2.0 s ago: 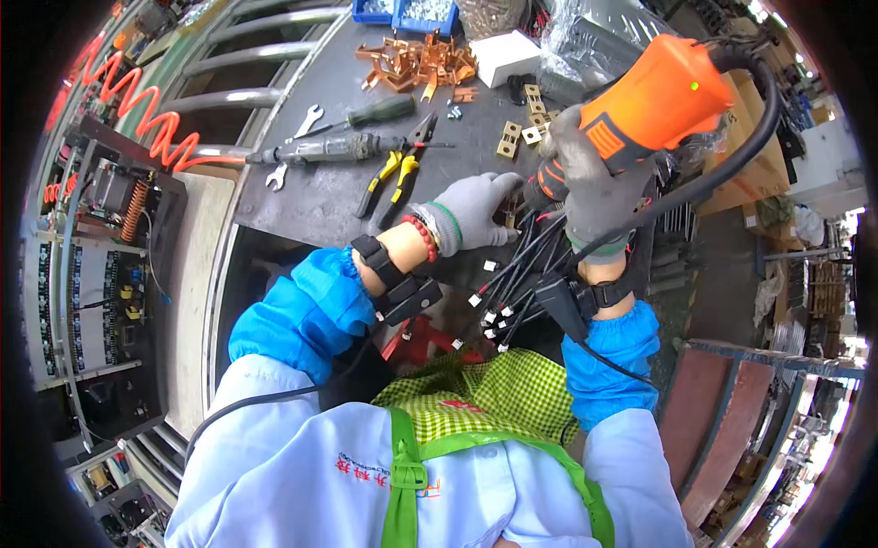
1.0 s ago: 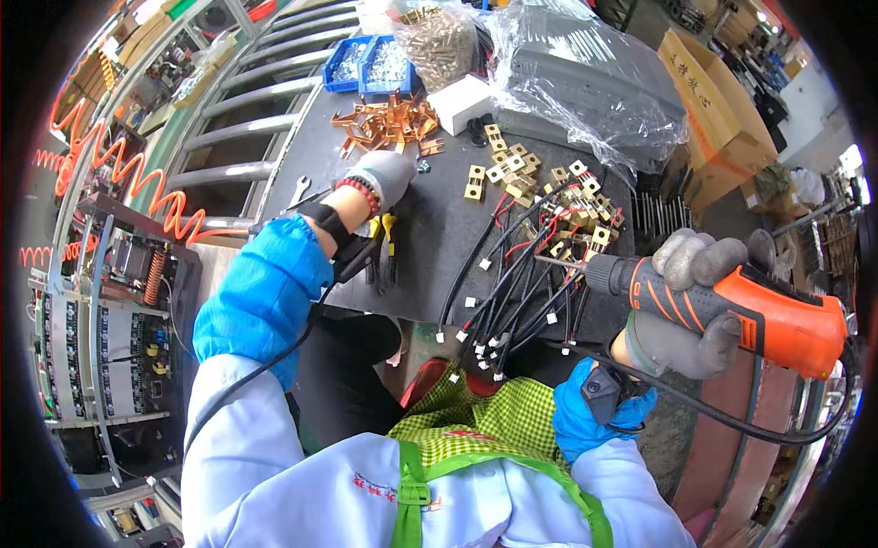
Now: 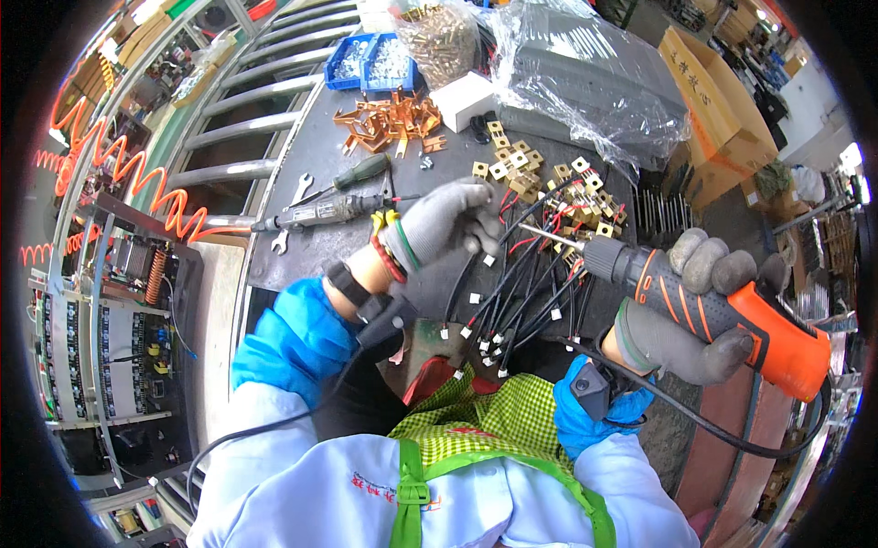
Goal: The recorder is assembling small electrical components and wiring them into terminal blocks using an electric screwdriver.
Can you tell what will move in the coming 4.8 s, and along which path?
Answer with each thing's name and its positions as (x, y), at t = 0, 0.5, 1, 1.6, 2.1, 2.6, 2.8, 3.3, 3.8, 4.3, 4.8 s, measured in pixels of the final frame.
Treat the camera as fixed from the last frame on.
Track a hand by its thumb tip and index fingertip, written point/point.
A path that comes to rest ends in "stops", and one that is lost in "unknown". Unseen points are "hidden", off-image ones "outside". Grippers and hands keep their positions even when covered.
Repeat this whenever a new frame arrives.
orange electric screwdriver: (713, 310) (712, 302) (707, 295) (708, 281) (707, 281) (700, 278) (700, 277) (703, 283) (725, 289) (710, 257) (715, 263)
brass terminal block: (480, 171) (480, 171) (480, 171) (478, 197) (476, 218) (478, 224) stops
small silver screw: hidden (511, 229) (513, 235) (529, 224) (518, 225) (508, 229) (510, 232) (505, 238) (542, 223) (549, 207) (555, 211)
left hand: (479, 192)/(492, 204) (498, 219)/(513, 236) (499, 218)/(512, 243) (485, 183)/(472, 170) (474, 234)/(465, 217) (490, 223)/(505, 228) (490, 221)/(514, 233) (490, 218)/(510, 241) (468, 90)/(465, 87) (478, 68)/(476, 64) (477, 64)/(476, 59)
right hand: (740, 369)/(760, 255) (740, 363)/(770, 248) (735, 350)/(754, 236) (735, 319)/(761, 223) (738, 319)/(763, 221) (732, 313)/(753, 217) (737, 318)/(755, 216) (739, 323)/(759, 219) (759, 322)/(767, 234) (737, 273)/(748, 217) (741, 278)/(745, 224)

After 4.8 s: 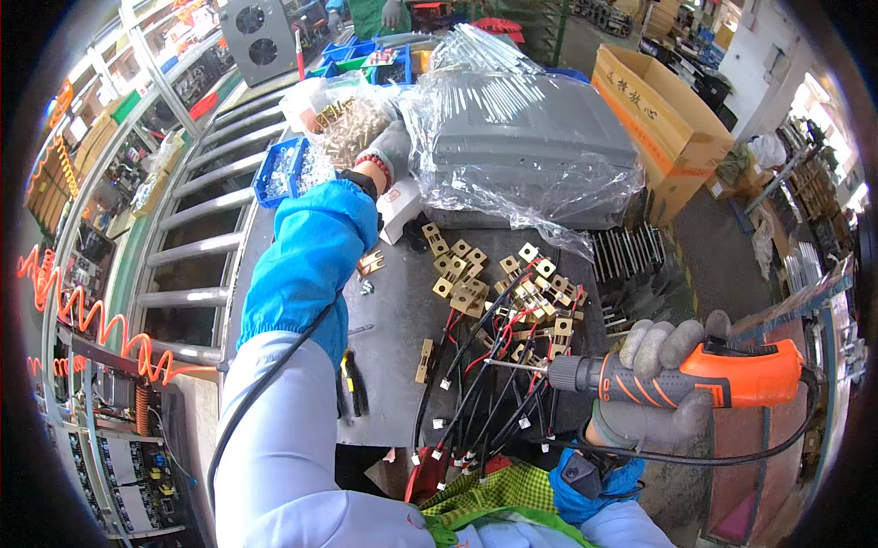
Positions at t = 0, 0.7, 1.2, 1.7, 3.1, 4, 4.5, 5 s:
orange electric screwdriver: (680, 377) (679, 370) (686, 388) (690, 420) (589, 392) (597, 391) (574, 388) (613, 401)
black cable with red lead and white plug: hidden hidden (392, 113) (355, 117) hidden (501, 385) (497, 364) (406, 394)
small silver screw: (488, 360) (489, 359) (484, 378) (465, 416) hidden hidden hidden hidden
left hand: (407, 151)/(405, 146) (408, 142)/(410, 135) (335, 70)/(338, 68) (319, 38)/(328, 37) (535, 320)/(547, 261) (515, 311)/(529, 289) (494, 241)/(518, 231) (381, 267)/(403, 257)
right hand: (710, 396)/(718, 311) (708, 393)/(714, 303) (708, 412)/(717, 304) (696, 450)/(723, 336) (516, 440)/(529, 400) (522, 445)/(532, 385) (499, 444)/(513, 395) (541, 452)/(553, 377)

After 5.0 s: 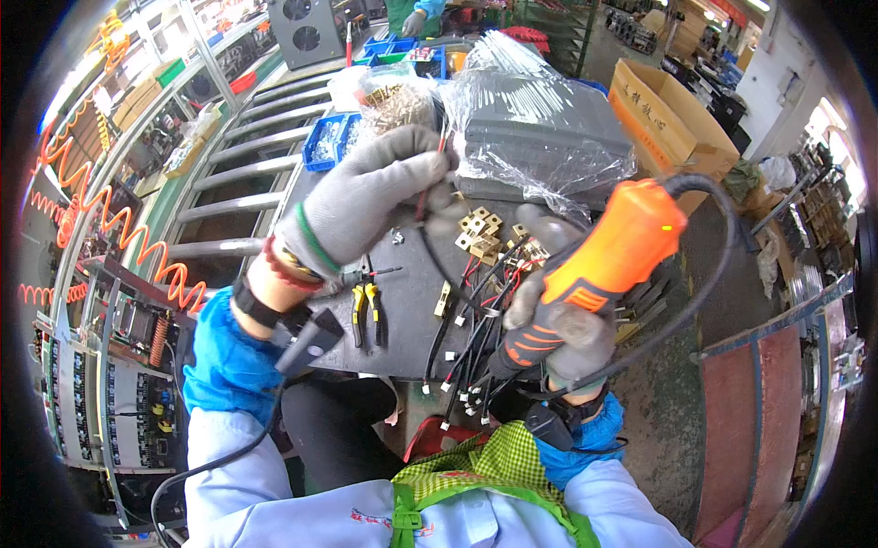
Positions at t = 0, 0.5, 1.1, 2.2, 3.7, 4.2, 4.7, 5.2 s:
orange electric screwdriver: (593, 274) (624, 274) (588, 262) (539, 225) (480, 186) (599, 283) (612, 299) (611, 310)
black cable with red lead and white plug: (442, 267) (363, 326) hidden hidden hidden (387, 348) stops
small silver screw: hidden (462, 321) (446, 299) (430, 283) hidden hidden hidden hidden
left hand: (440, 167)/(451, 169) (424, 282)/(428, 281) (438, 303)/(437, 302) (440, 291)/(441, 293) (450, 289)/(443, 293) (391, 227)/(390, 222) (386, 209)/(381, 205) (435, 293)/(454, 287)
right hand: (541, 310)/(549, 259) (627, 264)/(623, 208) (593, 243)/(599, 216) (505, 224)/(529, 196) (436, 219)/(448, 207) (588, 292)/(605, 212) (613, 319)/(636, 225) (658, 343)/(655, 243)

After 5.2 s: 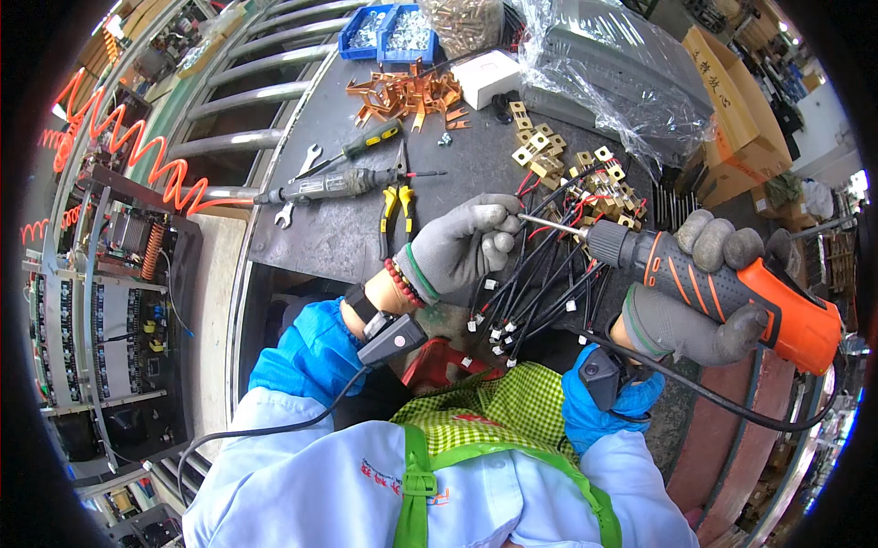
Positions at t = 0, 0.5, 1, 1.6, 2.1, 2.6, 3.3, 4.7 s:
orange electric screwdriver: (720, 288) (719, 289) (715, 284) (720, 273) (681, 234) (653, 210) (554, 94) (759, 315)
small silver screw: (520, 215) (517, 215) (520, 212) (528, 210) (502, 221) (492, 225) hidden hidden
left hand: (492, 209)/(514, 206) (497, 205)/(519, 213) (499, 206)/(524, 214) (486, 195)/(473, 197) (483, 228)/(485, 218) (477, 232)/(480, 222) (486, 234)/(491, 223) (606, 177)/(591, 164)
right hand: (759, 342)/(778, 232) (751, 341)/(771, 229) (743, 331)/(763, 221) (741, 307)/(758, 218) (674, 243)/(692, 171) (626, 205)/(652, 152) (493, 144)/(514, 127) (785, 344)/(772, 267)

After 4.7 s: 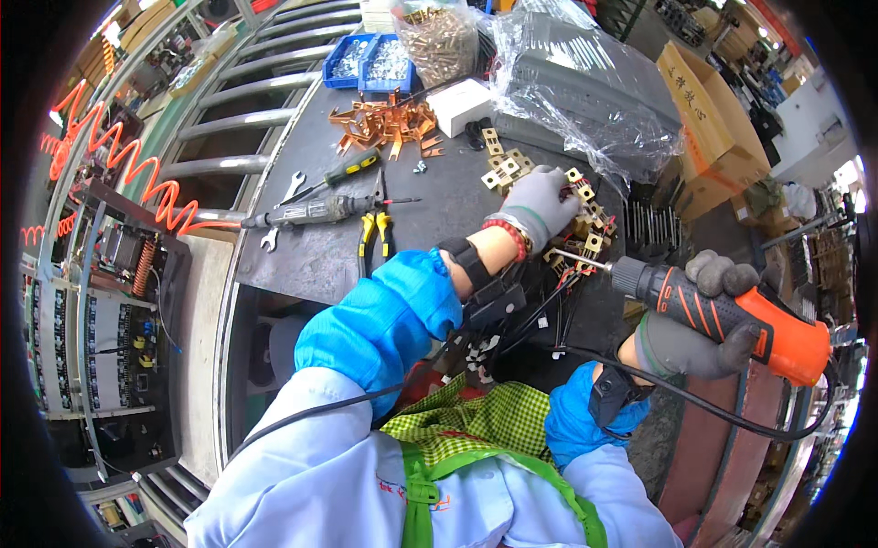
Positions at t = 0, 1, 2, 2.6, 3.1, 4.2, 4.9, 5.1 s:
orange electric screwdriver: (723, 316) (721, 304) (700, 293) (683, 314) (685, 317) (701, 305) stops
brass terminal block: hidden (518, 140) (476, 235) (476, 235) (476, 235) (466, 219) (471, 236) (471, 236)
small silver screw: hidden hidden hidden (498, 240) (505, 240) (523, 239) stops
left hand: (574, 197)/(560, 185) (488, 160)/(509, 117) (415, 171)/(405, 164) (482, 231)/(496, 243) (482, 229)/(500, 234) (458, 234)/(460, 211) (460, 194)/(459, 173) (416, 98)/(411, 88)
right hand: (752, 341)/(734, 269) (738, 322)/(759, 249) (710, 309)/(734, 229) (716, 378)/(748, 266) (710, 379)/(720, 274) (717, 329)/(749, 249) (716, 318)/(739, 244) (718, 316)/(742, 245)

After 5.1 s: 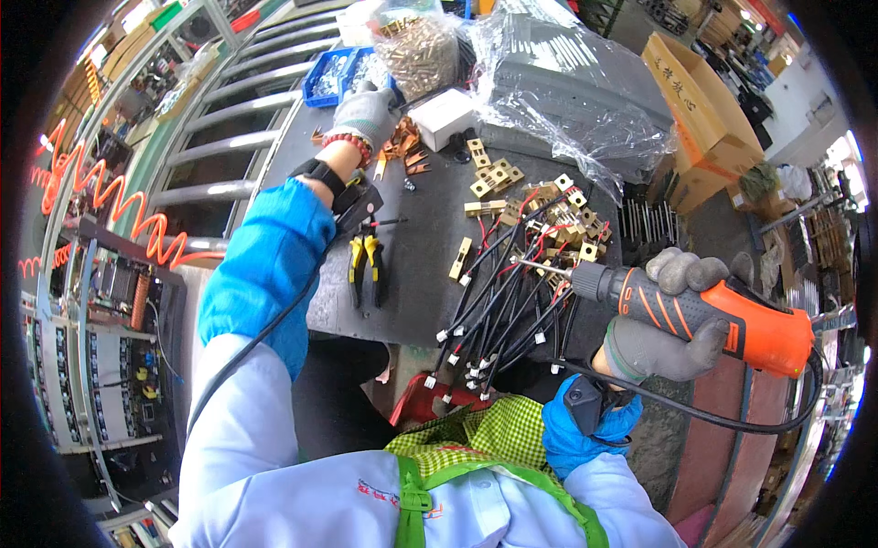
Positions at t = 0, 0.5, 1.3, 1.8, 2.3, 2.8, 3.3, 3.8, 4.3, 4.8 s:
orange electric screwdriver: (700, 314) (698, 306) (707, 329) (696, 337) (679, 308) (656, 288) (649, 281) (642, 276) (622, 279) (602, 240)
black cable with red lead and white plug: (418, 100) (428, 98) (381, 133) (320, 264) (422, 248) (440, 265) (433, 256) (436, 263) (440, 262) (461, 244)
small silver screw: (514, 259) (515, 257) (512, 274) (488, 291) (486, 266) (469, 264) (465, 267) (454, 267) (449, 269) (452, 249)
left hand: (397, 113)/(392, 103) (384, 115)/(387, 109) (353, 71)/(377, 69) (368, 180)/(374, 136) (438, 229)/(446, 230) (456, 273)/(453, 265) (452, 262)/(451, 264) (453, 273)/(451, 274) (456, 273)/(454, 273) (461, 242)/(456, 248)
right hand: (719, 334)/(743, 252) (720, 333)/(737, 243) (721, 357)/(748, 269) (719, 374)/(744, 260) (703, 341)/(721, 240) (674, 306)/(695, 225) (663, 292)/(677, 220) (652, 282)/(672, 206) (627, 291)/(644, 210) (549, 234)/(605, 178)

